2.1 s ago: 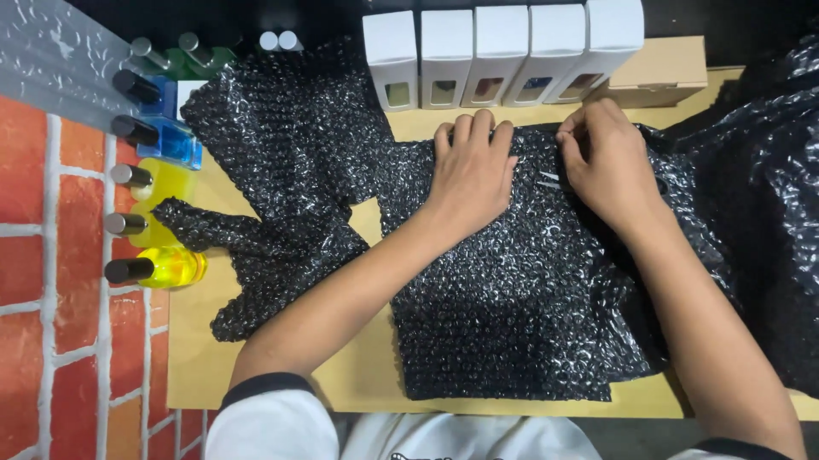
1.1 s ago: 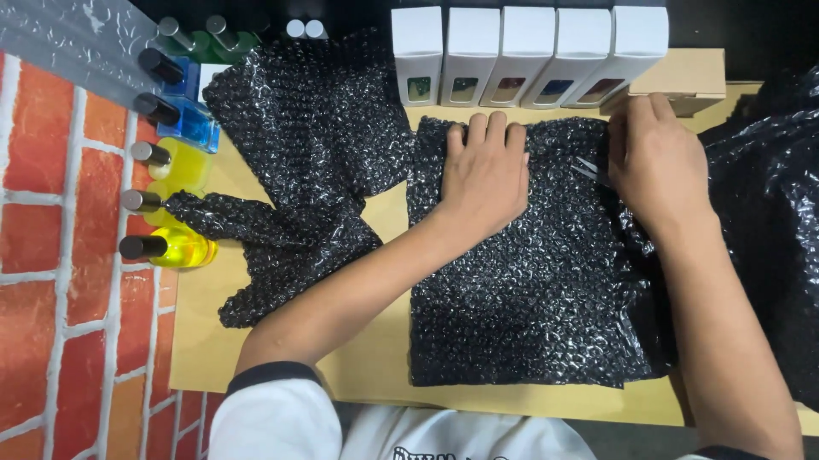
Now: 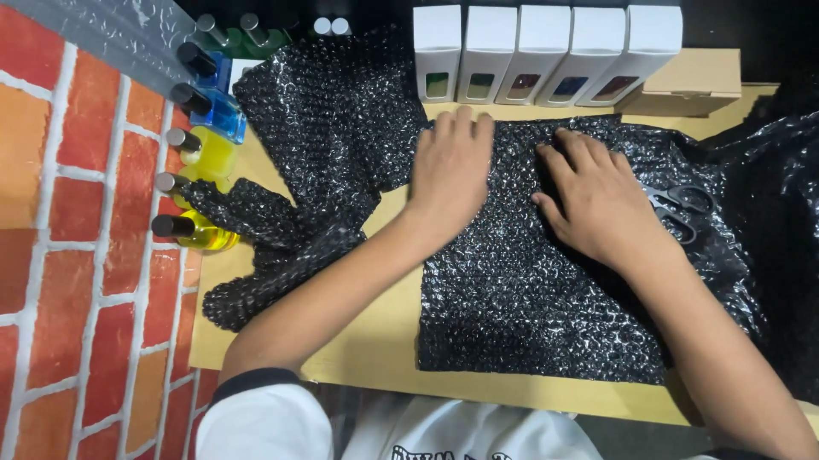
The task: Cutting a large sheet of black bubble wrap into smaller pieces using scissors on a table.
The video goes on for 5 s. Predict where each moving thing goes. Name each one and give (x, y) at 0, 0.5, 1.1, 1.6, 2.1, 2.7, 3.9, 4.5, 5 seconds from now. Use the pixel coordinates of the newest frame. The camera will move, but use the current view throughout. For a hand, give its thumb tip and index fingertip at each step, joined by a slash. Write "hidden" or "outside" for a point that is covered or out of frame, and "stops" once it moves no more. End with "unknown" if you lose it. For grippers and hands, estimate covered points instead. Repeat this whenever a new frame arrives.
square black bubble wrap piece: (531, 253) (535, 254) (546, 261) (541, 265) (533, 261) stops
left hand: (460, 164)/(483, 127) (447, 138)/(434, 132) (470, 172)/(478, 156) (456, 158)/(465, 138) (441, 126)/(447, 113) (441, 129)/(437, 116) (440, 131)/(428, 111) (439, 129)/(434, 114) (437, 130)/(444, 132)
right hand: (540, 198)/(542, 152) (542, 202)/(545, 156) (568, 147)/(564, 106) (585, 166)/(590, 151) (605, 159)/(612, 146) (615, 143)/(626, 136) (633, 141)/(630, 130) (640, 131)/(645, 136) (629, 141)/(633, 146)

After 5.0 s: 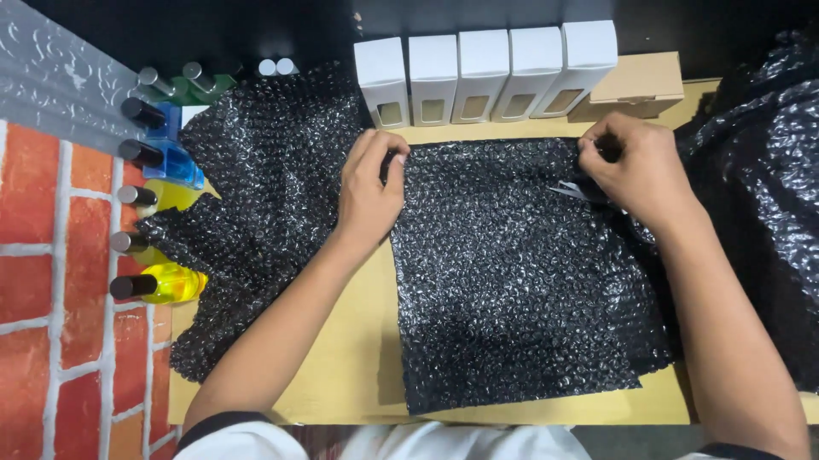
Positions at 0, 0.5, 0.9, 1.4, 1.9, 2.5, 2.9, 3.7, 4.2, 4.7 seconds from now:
black-handled scissors: (584, 194) (584, 194) (584, 194) hidden hidden (586, 205) (586, 202) (562, 158) (588, 181) (588, 181)
left hand: (397, 156)/(404, 158) (398, 157)/(407, 154) (399, 161)/(408, 161) (413, 171)/(411, 164) (463, 199)/(404, 164) (471, 209)/(406, 165) (471, 208)/(408, 163) (470, 207)/(407, 163) (486, 256)/(492, 212) (483, 278)/(473, 220)
right hand: (585, 147)/(589, 151) (568, 142)/(574, 137) (571, 144)/(568, 132) (569, 147)/(563, 141) (569, 180)/(560, 137) (599, 229)/(597, 203) (604, 226)/(608, 215) (568, 181)/(586, 143) (523, 259)/(519, 217) (492, 278)/(499, 217)

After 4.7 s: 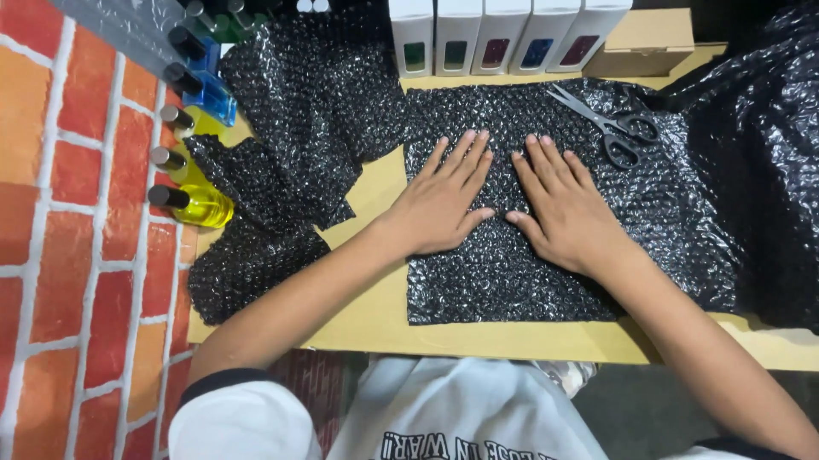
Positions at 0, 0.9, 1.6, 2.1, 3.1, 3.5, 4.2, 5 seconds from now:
left hand: (497, 210)/(490, 159) (499, 219)/(492, 159) (500, 232)/(501, 168) (503, 247)/(506, 180) (509, 262)/(516, 192) (507, 268)/(514, 200) (507, 261)/(516, 202) (505, 260)/(518, 207)
right hand: (505, 214)/(515, 160) (503, 214)/(515, 156) (524, 221)/(524, 157) (531, 221)/(533, 158) (519, 242)/(521, 170) (509, 261)/(514, 185) (530, 221)/(540, 160) (620, 161)/(633, 122)

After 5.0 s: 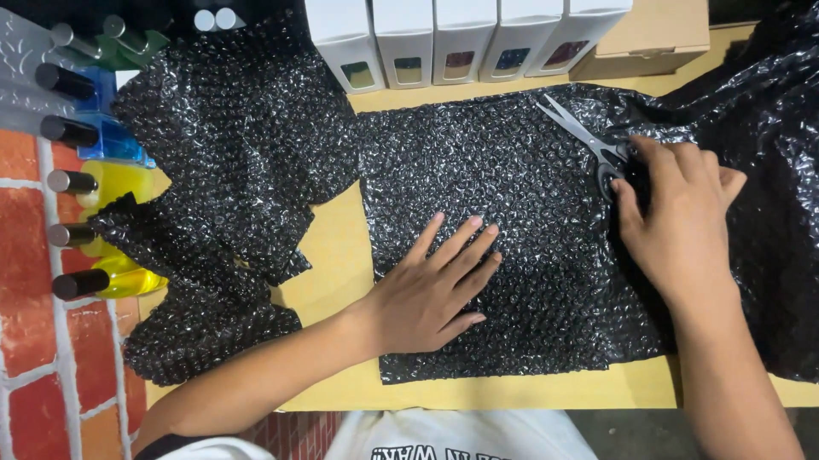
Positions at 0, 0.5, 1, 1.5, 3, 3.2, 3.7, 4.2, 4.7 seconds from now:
black-handled scissors: (599, 149) (635, 151) (633, 160) (588, 196) (569, 246) (634, 275) (626, 444) (612, 423) (607, 414)
square black bubble wrap piece: (481, 236) (481, 236) (481, 236) (481, 236) (464, 207) (465, 209) (458, 220) (480, 243) (478, 241)
large black bubble wrap sheet: (761, 224) (761, 224) (761, 224) (761, 224) (761, 224) (761, 224) (703, 257) (706, 299) (702, 316)
left hand: (486, 318)/(500, 256) (485, 315)/(500, 254) (489, 319)/(505, 251) (496, 327)/(513, 271) (585, 358)/(578, 347) (589, 356)/(580, 354) (589, 367)/(576, 361) (598, 399)/(579, 387) (594, 397)/(577, 388)
right hand: (620, 185)/(637, 139) (649, 195)/(663, 149) (648, 194)/(654, 151) (606, 232)/(596, 172) (570, 271)/(557, 249) (630, 302)/(621, 274) outside/(599, 447) (621, 449)/(584, 421) (613, 439)/(582, 415)

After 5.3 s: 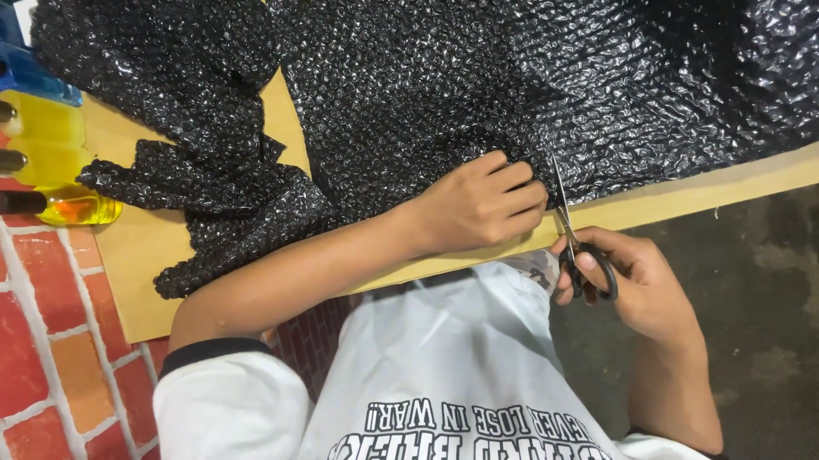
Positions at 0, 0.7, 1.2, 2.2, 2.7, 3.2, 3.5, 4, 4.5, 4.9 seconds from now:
black-handled scissors: (571, 239) (572, 242) (575, 246) (504, 32) (489, 30) (373, 54) (386, 55) (400, 35) (425, 14) (406, 34)
square black bubble wrap piece: (409, 97) (405, 97) (400, 100) (225, 74) (90, 143) (129, 150) (95, 147) (56, 139) (110, 118) (110, 118)
large black bubble wrap sheet: (633, 87) (624, 85) (610, 87) (269, 79) (269, 79) (269, 79) (269, 79) (269, 79) (369, 39) (298, 28)
left hand: (544, 207)/(525, 211) (544, 204)/(526, 211) (542, 201)/(521, 211) (355, 154)/(350, 114) (270, 74)/(253, 52) (356, 109)/(355, 74) (291, 39)/outside (265, 44)/(243, 14) (357, 162)/(350, 76) (343, 141)/(309, 60)
right hand: (574, 256)/(553, 257) (574, 256)/(556, 259) (582, 268)/(549, 259) (496, 55)/(505, 15) (481, 51)/(487, 14) (392, 88)/(378, 41) (407, 84)/(387, 37) (400, 63)/(390, 27) (415, 39)/outside (408, 68)/(418, 11)

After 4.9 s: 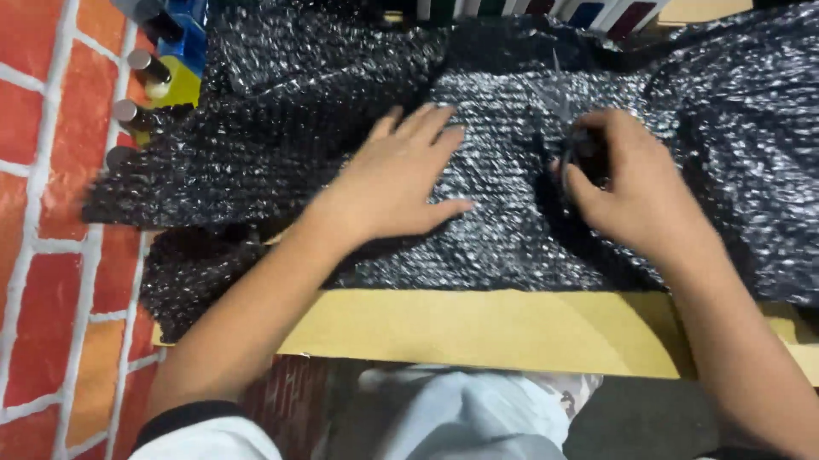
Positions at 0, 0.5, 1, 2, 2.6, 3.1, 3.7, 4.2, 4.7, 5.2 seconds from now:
black-handled scissors: (567, 138) (562, 107) (531, 138) (573, 234) (545, 249) (534, 254) (530, 234) (533, 222) (539, 234) (540, 238)
large black bubble wrap sheet: (678, 147) (673, 140) (652, 133) (606, 115) (619, 121) (646, 141) (638, 105) (652, 115) (682, 99) (804, 99)
left hand: (471, 207)/(464, 127) (518, 224)/(523, 140) (506, 233)/(519, 155) (506, 214)/(511, 135) (517, 224)/(533, 177) (520, 224)/(513, 217) (529, 222)/(521, 216) (533, 217)/(526, 198) (532, 218)/(532, 208) (532, 220)/(532, 212)
right hand: (561, 166)/(581, 123) (562, 147)/(584, 95) (542, 178)/(551, 117) (582, 241)/(578, 287) (546, 262)/(518, 267) (532, 266)/(505, 270) (524, 250)/(502, 250) (530, 240)/(505, 242) (538, 250)/(508, 249) (538, 253)/(508, 253)

